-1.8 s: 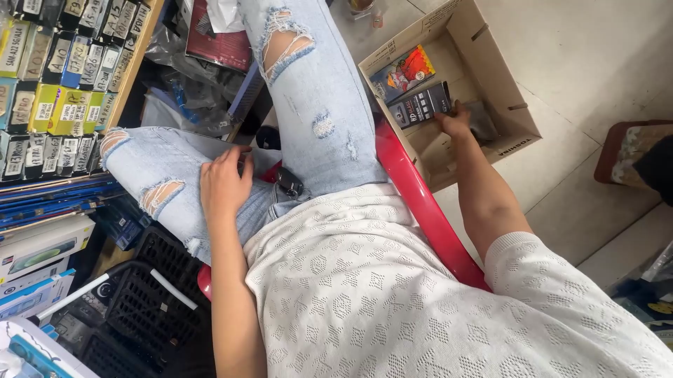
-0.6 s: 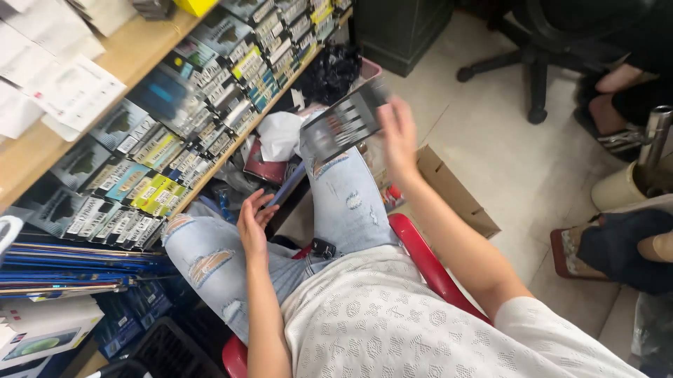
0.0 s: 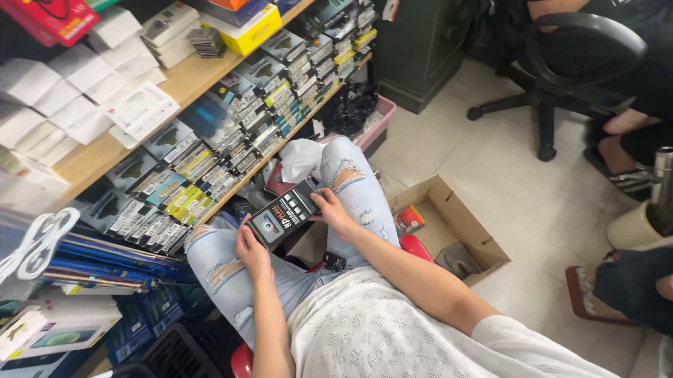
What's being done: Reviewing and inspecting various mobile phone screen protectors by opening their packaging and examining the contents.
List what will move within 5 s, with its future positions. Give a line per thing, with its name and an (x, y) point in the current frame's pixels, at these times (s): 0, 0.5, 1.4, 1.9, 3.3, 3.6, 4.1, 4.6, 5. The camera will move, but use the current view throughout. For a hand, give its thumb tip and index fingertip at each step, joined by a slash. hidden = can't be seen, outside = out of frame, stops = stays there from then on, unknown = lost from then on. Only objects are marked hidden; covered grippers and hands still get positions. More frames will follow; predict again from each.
black HD Glass retail box: (284, 215) (290, 210) (286, 214) (298, 217) (328, 185) (374, 158) (441, 231) hidden hidden
stack of white-sleeved screen protectors: hidden hidden hidden hidden (290, 218) (288, 214) (315, 230) (300, 229) (294, 233)
left hand: (247, 225)/(253, 212) (259, 224)/(252, 218) (257, 225)/(290, 219) (279, 222)/(307, 218) (283, 223)/(281, 217) (269, 225)/(266, 221) (300, 223)/(292, 220) (278, 221)/(277, 224) (271, 222)/(277, 222)
right hand: (311, 194)/(311, 194) (317, 186)/(316, 176) (284, 215)/(289, 202) (281, 231)/(280, 195) (349, 166)/(349, 145) (399, 135)/(387, 137) (446, 211)/(435, 217) (441, 222)/(446, 219) (336, 179)/(335, 179)

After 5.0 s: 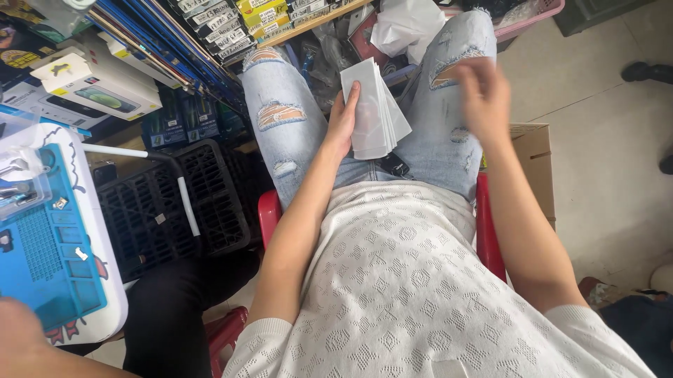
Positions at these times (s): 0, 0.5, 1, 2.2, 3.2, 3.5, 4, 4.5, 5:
stack of white-sleeved screen protectors: (373, 108) (363, 103) (367, 96) (372, 110) (373, 105) (370, 105) (368, 123) (368, 120) (372, 129)
black HD Glass screen protector: hidden hidden hidden hidden hidden (397, 76) (428, 60) (455, 45) (414, 71)
white protector sleeve: hidden hidden hidden hidden (387, 124) (389, 125) (393, 113) (385, 105) (374, 89)
left hand: (360, 81)/(358, 86) (352, 80)/(343, 76) (366, 85)/(378, 90) (369, 92)/(375, 99) (401, 117)/(395, 121) (393, 116)/(396, 113) (386, 108)/(394, 112) (375, 97)/(382, 97) (377, 99)/(374, 116)
right hand: (464, 65)/(461, 65) (356, 119)/(366, 97) (370, 100)/(385, 84) (394, 84)/(398, 66) (398, 83)/(397, 85) (414, 71)/(413, 73) (437, 54)/(434, 54) (482, 44)/(468, 40) (431, 59)/(429, 44)

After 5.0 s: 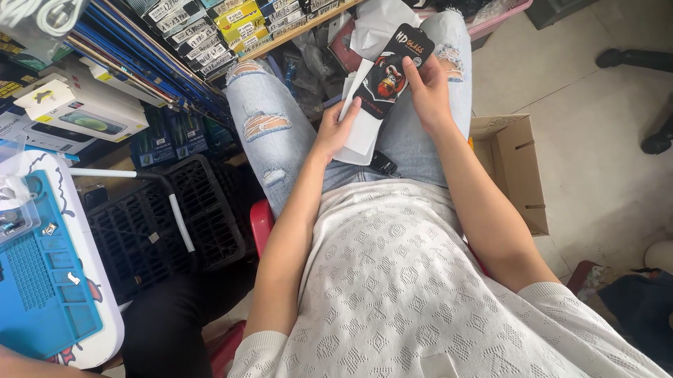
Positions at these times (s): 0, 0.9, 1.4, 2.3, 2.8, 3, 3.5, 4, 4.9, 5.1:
black HD Glass screen protector: (392, 71) (373, 60) (379, 64) (384, 67) (388, 73) (384, 68) (366, 53) (385, 71) (388, 74) (381, 68)
white protector sleeve: (355, 92) (341, 84) (344, 86) (347, 87) (352, 89) (348, 88) (334, 81) (350, 88) (352, 90) (347, 88)
left hand: (359, 101)/(358, 119) (349, 89)/(356, 107) (349, 96)/(358, 98) (351, 97)/(360, 102) (356, 102)/(364, 107) (352, 97)/(361, 102) (340, 92)/(346, 105) (354, 100)/(363, 107) (357, 102)/(364, 108) (351, 98)/(361, 100)
right hand: (407, 59)/(405, 45) (373, 82)/(358, 75) (371, 93)/(358, 70) (369, 96)/(357, 73) (399, 61)/(408, 29) (391, 68)/(396, 35) (369, 103)/(353, 102) (397, 62)/(412, 27) (397, 62)/(408, 30) (374, 89)/(365, 62)

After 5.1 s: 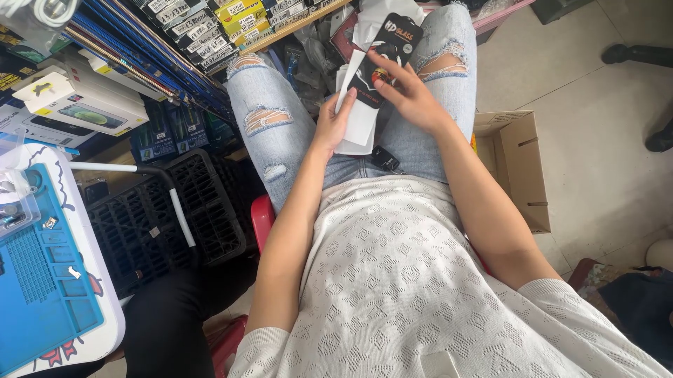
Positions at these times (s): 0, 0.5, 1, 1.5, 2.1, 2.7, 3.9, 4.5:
black HD Glass screen protector: (385, 61) (389, 63) (370, 48) (390, 66) (389, 61) (384, 59) (378, 56) (371, 53)
left hand: (354, 91)/(363, 93) (358, 93)/(366, 100) (346, 82)/(353, 102) (359, 95)/(367, 102) (357, 93)/(366, 95) (353, 91)/(362, 93) (350, 90)/(359, 96) (344, 86)/(353, 94)
right hand: (377, 82)/(368, 54) (400, 55)/(422, 17) (367, 98)/(356, 94) (400, 56)/(421, 18) (379, 81)/(365, 68) (368, 100)/(357, 72) (378, 81)/(366, 71) (372, 93)/(356, 81)

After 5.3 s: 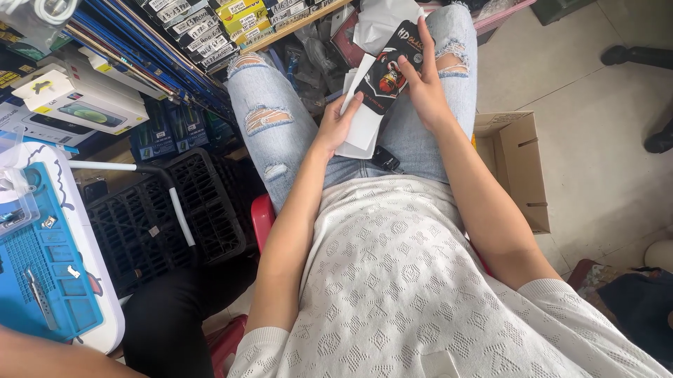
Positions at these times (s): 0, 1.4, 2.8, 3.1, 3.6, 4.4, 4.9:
stack of white-sleeved screen protectors: (360, 130) (344, 113) (358, 121) (354, 123) (352, 98) stops
black HD Glass screen protector: (391, 68) (351, 29) (381, 61) (368, 74) (422, 33) (388, 49) (385, 62)
white protector sleeve: (356, 84) (325, 62) (373, 115) (361, 126) (367, 119) stops
left hand: (361, 96)/(369, 102) (335, 70)/(344, 74) (373, 105)/(376, 100) (352, 88)/(358, 86) (359, 95)/(364, 105) (355, 91)/(365, 95) (359, 93)/(368, 91)
right hand: (401, 56)/(421, 19) (341, 99)/(341, 65) (390, 71)/(394, 61) (374, 83)/(373, 77) (416, 51)/(424, 41) (388, 75)/(385, 62) (389, 72)/(407, 32)

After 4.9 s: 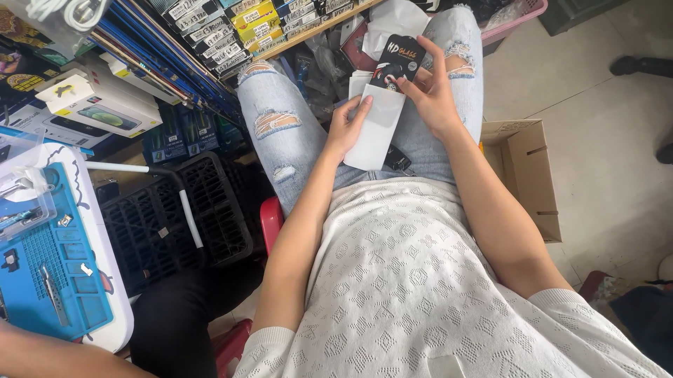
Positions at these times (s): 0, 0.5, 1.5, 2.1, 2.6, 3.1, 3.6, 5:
stack of white-sleeved screen protectors: (360, 100) (350, 98) (377, 124) (379, 126) (370, 118) (360, 111) (360, 118) (366, 106)
black HD Glass screen protector: (395, 68) (375, 80) hidden hidden hidden hidden hidden hidden
white protector sleeve: (374, 127) (369, 125) (555, 102) (493, 210) hidden hidden hidden hidden
white protector sleeve: hidden hidden hidden hidden hidden (368, 118) (376, 103) (382, 124)
left hand: (369, 98)/(378, 97) (360, 94)/(371, 98) (384, 116)/(390, 116) (385, 115)/(394, 113) (373, 107)/(378, 97) (371, 104)/(363, 83) (366, 101)/(370, 96) (379, 112)/(385, 110)
right hand: (399, 78)/(418, 40) (387, 89)/(386, 73) (591, 112)/(588, 112) (488, 223)/(489, 218) (523, 106)/(523, 103) (381, 87)/(385, 78) (399, 72)/(396, 66) (408, 65)/(409, 66)

